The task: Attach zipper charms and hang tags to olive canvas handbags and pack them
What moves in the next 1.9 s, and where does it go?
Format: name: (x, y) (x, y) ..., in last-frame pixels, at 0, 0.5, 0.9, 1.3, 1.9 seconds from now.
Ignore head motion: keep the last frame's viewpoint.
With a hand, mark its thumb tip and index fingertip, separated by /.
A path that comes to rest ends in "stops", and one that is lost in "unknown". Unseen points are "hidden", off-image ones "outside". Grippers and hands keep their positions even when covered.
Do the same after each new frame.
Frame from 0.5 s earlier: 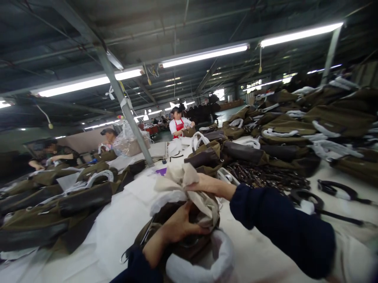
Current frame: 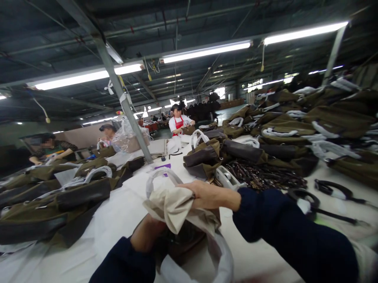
olive canvas handbag with white-wrapped handles: (186, 240) (182, 232) (184, 228) (192, 227) (186, 224)
beige cloth dust bag: (176, 206) (191, 219) (207, 216) (195, 217) (179, 219)
left hand: (174, 190)/(181, 189) (176, 219)/(177, 195) (200, 221)/(212, 209) (194, 217)/(196, 224) (174, 220)/(178, 218)
right hand: (184, 209)/(179, 200) (183, 213)/(177, 205) (206, 200)/(213, 205) (208, 198)/(210, 206) (191, 215)/(191, 216)

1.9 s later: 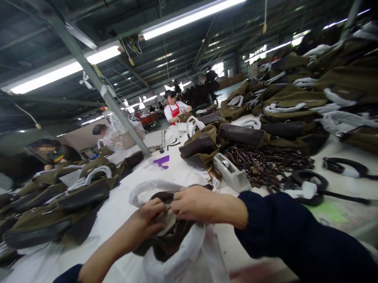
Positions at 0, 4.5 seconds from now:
left hand: (163, 222)/(168, 218) (156, 205)/(161, 207)
right hand: (180, 216)/(181, 217) (193, 217)/(194, 208)

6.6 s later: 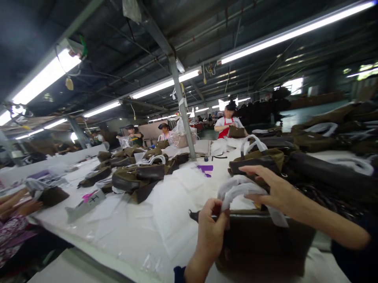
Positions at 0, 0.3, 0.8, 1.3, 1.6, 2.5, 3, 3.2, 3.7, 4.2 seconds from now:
olive canvas handbag with white-wrapped handles: (259, 240) (260, 235) (263, 244) (268, 252) (261, 249) (260, 252) (259, 248) (257, 247) (264, 247) (258, 249)
left hand: (230, 209)/(229, 212) (237, 204)/(232, 200) (240, 198)/(242, 199) (249, 211)/(239, 198) (225, 184)/(223, 182) (231, 187)/(227, 187) (230, 183)/(232, 181) (230, 201)/(228, 202) (236, 181)/(241, 182) (242, 207)/(238, 198)
right hand: (247, 194)/(243, 175) (269, 189)/(265, 187) (262, 198)/(258, 192) (269, 207)/(263, 200) (259, 185)/(247, 182) (257, 186)/(259, 186) (257, 187)/(254, 184) (263, 188)/(261, 186) (261, 186)/(255, 190) (253, 205)/(258, 195)

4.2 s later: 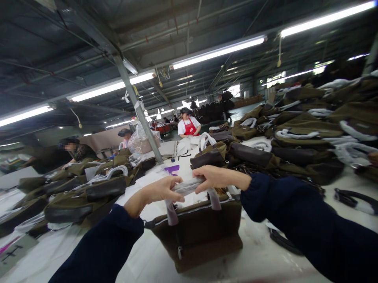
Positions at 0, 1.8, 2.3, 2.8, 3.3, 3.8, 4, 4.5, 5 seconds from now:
olive canvas handbag with white-wrapped handles: (200, 230) (156, 224) (160, 221) (171, 223) (175, 230) (173, 222) stops
small white tag strip: hidden hidden hidden (179, 194) (170, 190) (170, 183) (166, 184) (170, 184) (173, 180)
left hand: (186, 199)/(185, 192) (130, 190)/(127, 207) (144, 182)/(152, 189) (164, 173)/(172, 183) (162, 180)/(161, 187) (163, 176)/(162, 180) (166, 175)/(165, 181) (167, 177)/(166, 182) (171, 178)/(168, 182)
right hand: (197, 194)/(201, 184) (189, 195)/(193, 190) (192, 186)/(194, 191) (181, 198)/(185, 206) (170, 187)/(170, 195) (175, 184)/(183, 190) (169, 184)/(173, 187) (174, 182)/(175, 188) (174, 181)/(178, 187)

